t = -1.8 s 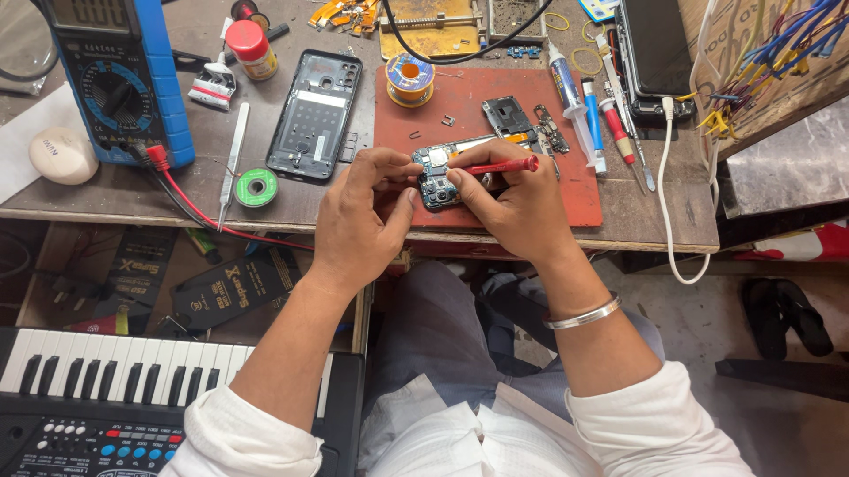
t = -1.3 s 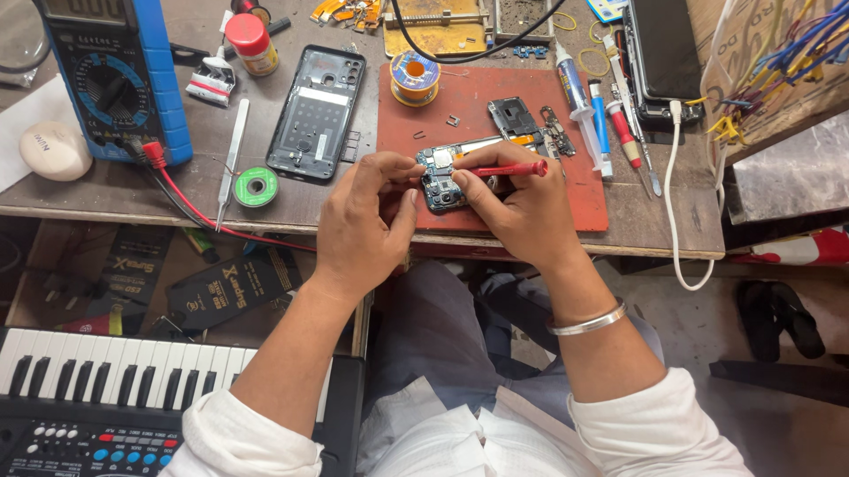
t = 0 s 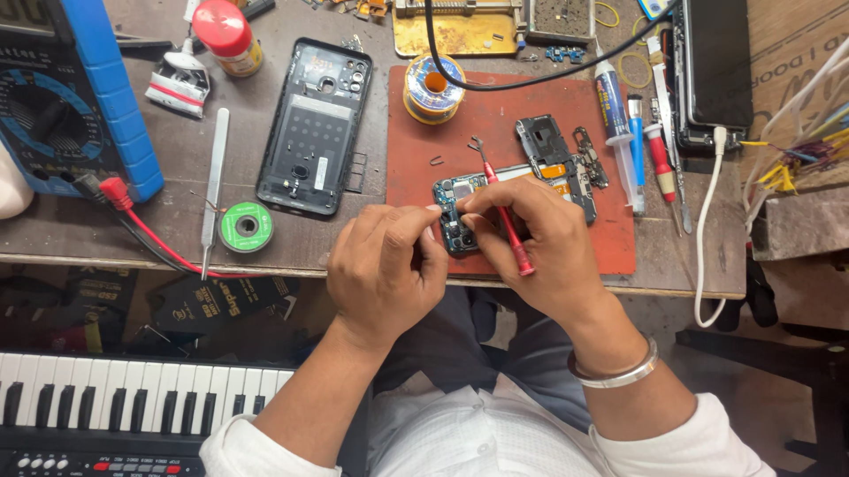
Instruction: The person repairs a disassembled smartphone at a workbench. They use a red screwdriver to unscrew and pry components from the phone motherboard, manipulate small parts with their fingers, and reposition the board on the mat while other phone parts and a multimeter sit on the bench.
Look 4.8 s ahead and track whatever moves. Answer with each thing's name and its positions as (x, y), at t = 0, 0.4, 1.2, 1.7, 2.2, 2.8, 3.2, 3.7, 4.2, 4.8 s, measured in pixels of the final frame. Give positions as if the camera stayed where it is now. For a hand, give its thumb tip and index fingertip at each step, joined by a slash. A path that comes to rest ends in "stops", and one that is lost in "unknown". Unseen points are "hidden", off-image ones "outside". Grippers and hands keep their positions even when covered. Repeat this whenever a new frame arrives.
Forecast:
red precision screwdriver: (505, 219) (490, 210) (516, 201) (522, 200) (509, 207) (509, 212) (486, 206) (487, 214) (553, 215) (555, 199)
right hand: (473, 217)/(477, 204) (459, 222)/(466, 202) (476, 201)/(495, 187) (480, 206)/(501, 187) (475, 209)/(485, 195) (472, 214)/(489, 200) (462, 225)/(467, 199) (473, 226)/(470, 209) (514, 202)/(501, 169) (520, 181)/(505, 158)

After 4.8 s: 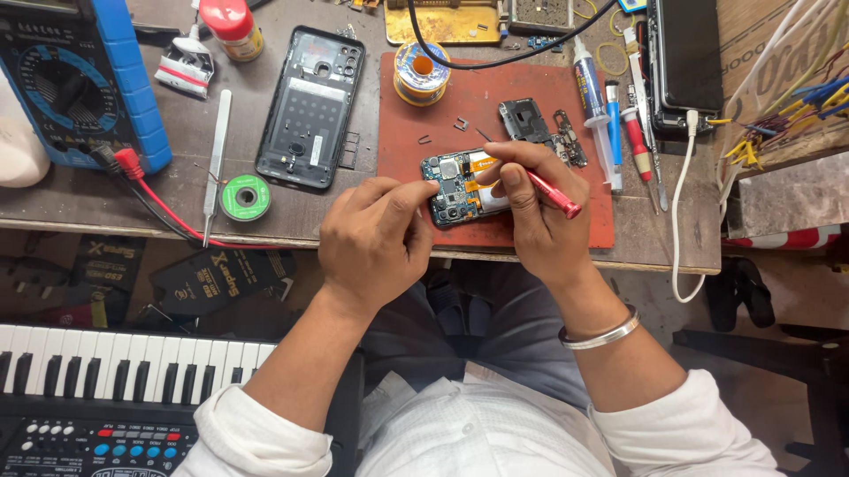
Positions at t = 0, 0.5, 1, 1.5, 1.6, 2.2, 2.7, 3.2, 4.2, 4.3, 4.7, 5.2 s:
red precision screwdriver: (541, 184) (540, 190) (516, 209) (517, 209) (519, 208) (517, 211) (513, 215) (514, 214) (519, 210) (514, 211) (513, 212) (514, 204)
left hand: (418, 209)/(432, 184) (411, 204)/(421, 177) (406, 208)/(419, 176) (406, 208)/(418, 177) (407, 208)/(420, 177) (408, 209)/(422, 181) (407, 211)/(422, 181) (406, 210)/(421, 180) stops
right hand: (508, 166)/(493, 146) (501, 175)/(486, 152) (475, 203)/(468, 191) (475, 205)/(469, 193) (477, 201)/(470, 190) (475, 204)/(469, 192) (474, 210)/(464, 197) (476, 211)/(465, 198) (478, 204)/(470, 191) (475, 205)/(467, 193) (474, 205)/(466, 192) (479, 200)/(469, 187)

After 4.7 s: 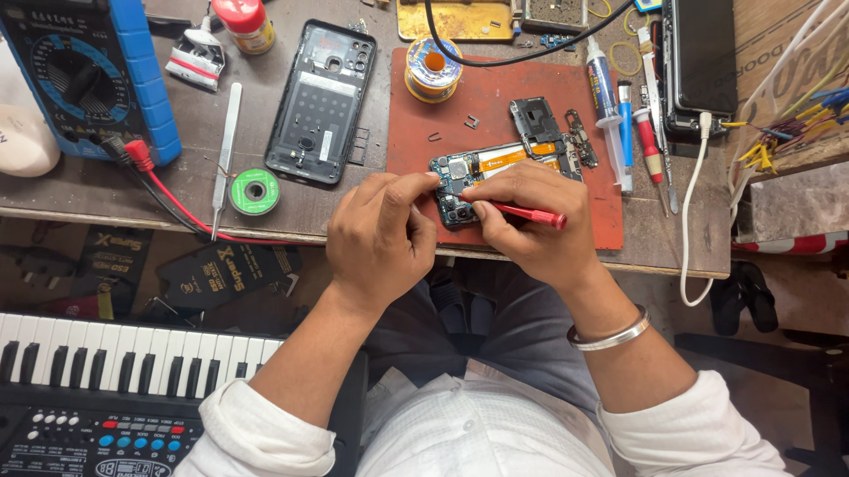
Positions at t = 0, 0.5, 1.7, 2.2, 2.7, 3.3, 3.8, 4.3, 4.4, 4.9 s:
red precision screwdriver: (520, 212) (521, 204) (516, 211) (518, 209) (515, 209) (517, 208) (561, 194) (556, 160) (534, 162) (511, 150)
left hand: (413, 204)/(426, 174) (414, 198)/(424, 173) (415, 205)/(429, 181) (411, 200)/(423, 175) (413, 200)/(425, 175) (411, 200)/(426, 172) (413, 196)/(425, 171) (418, 184)/(424, 162) stops
right hand: (481, 204)/(473, 190) (486, 199)/(476, 186) (483, 204)/(472, 193) (484, 203)/(474, 190) (480, 207)/(471, 194) (480, 203)/(471, 193) (523, 172)/(514, 159) (515, 147)/(517, 132) (497, 162)/(503, 144) (471, 162)/(482, 143)

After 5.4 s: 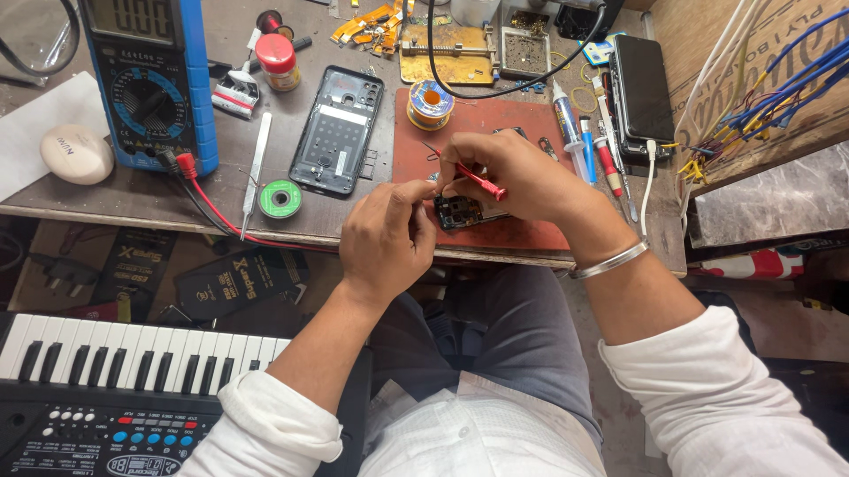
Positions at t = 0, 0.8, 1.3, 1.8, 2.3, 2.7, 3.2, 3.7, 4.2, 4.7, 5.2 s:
red precision screwdriver: (474, 178) (464, 179) (498, 188) (488, 215) (486, 216) stops
left hand: (419, 206)/(426, 185) (420, 205)/(425, 184) (424, 209)/(430, 187) (420, 214)/(430, 192) (420, 222)/(436, 197) (429, 225)/(438, 193) (432, 230)/(448, 190) (414, 219)/(431, 185) (416, 213)/(417, 174) (424, 210)/(419, 175) (423, 210)/(416, 175)
right hand: (453, 197)/(451, 178) (447, 200)/(445, 180) (486, 199)/(479, 184) (475, 220)/(476, 208) (469, 216)/(471, 210) (469, 216)/(470, 209) (471, 224)/(467, 212) (471, 228)/(466, 213) (470, 226)/(467, 212) (467, 224)/(464, 212) (464, 222)/(464, 213)

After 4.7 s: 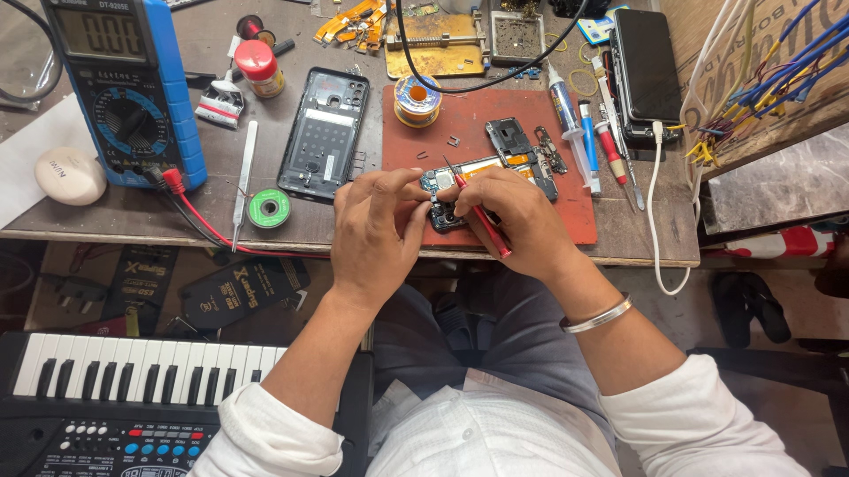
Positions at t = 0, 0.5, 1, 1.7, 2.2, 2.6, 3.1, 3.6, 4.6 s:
left hand: (424, 206)/(415, 172) (423, 207)/(411, 172) (424, 214)/(422, 175) (423, 216)/(426, 182) (421, 215)/(425, 182) (415, 207)/(407, 168) (426, 206)/(414, 168) (418, 199)/(393, 156) (417, 196)/(381, 149)
right hand: (469, 219)/(465, 207) (466, 217)/(464, 208) (466, 216)/(464, 208) (467, 216)/(464, 208) (470, 223)/(462, 211) (467, 232)/(461, 214) (468, 224)/(467, 211) (469, 224)/(465, 206) (443, 197)/(455, 190)

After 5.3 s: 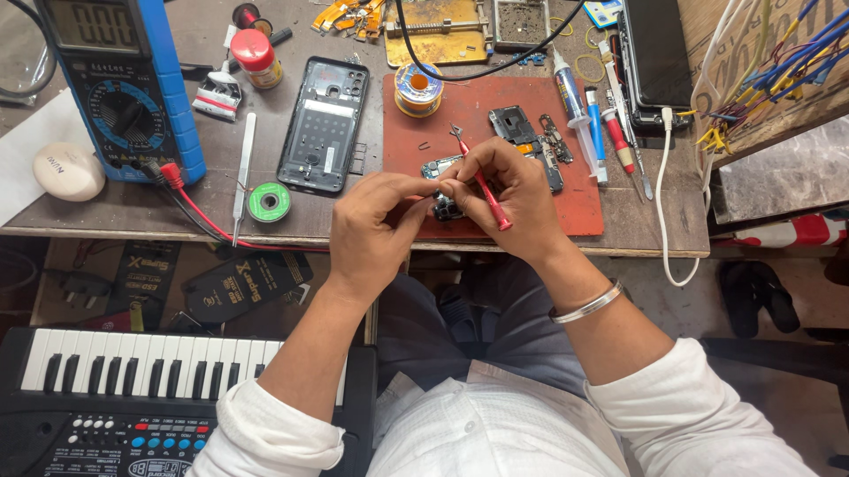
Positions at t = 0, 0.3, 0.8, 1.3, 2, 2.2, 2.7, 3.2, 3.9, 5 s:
red precision screwdriver: (484, 188) (489, 174) (502, 194) (500, 196) (501, 198) (498, 199) (495, 198) (496, 186) (461, 178) (474, 176)
left hand: (429, 203)/(429, 185) (422, 197)/(420, 178) (415, 193)/(412, 178) (415, 195)/(413, 183) (420, 202)/(417, 189) (425, 204)/(421, 190) (420, 200)/(418, 187) (417, 196)/(415, 183) stops
right hand: (447, 185)/(466, 178) (462, 166)/(463, 157) (461, 193)/(465, 186) (459, 194)/(463, 188) (460, 195)/(464, 187) (458, 196)/(462, 188) (457, 195)/(458, 186) (460, 179)/(451, 166) (435, 197)/(442, 176) (431, 187)/(455, 169)

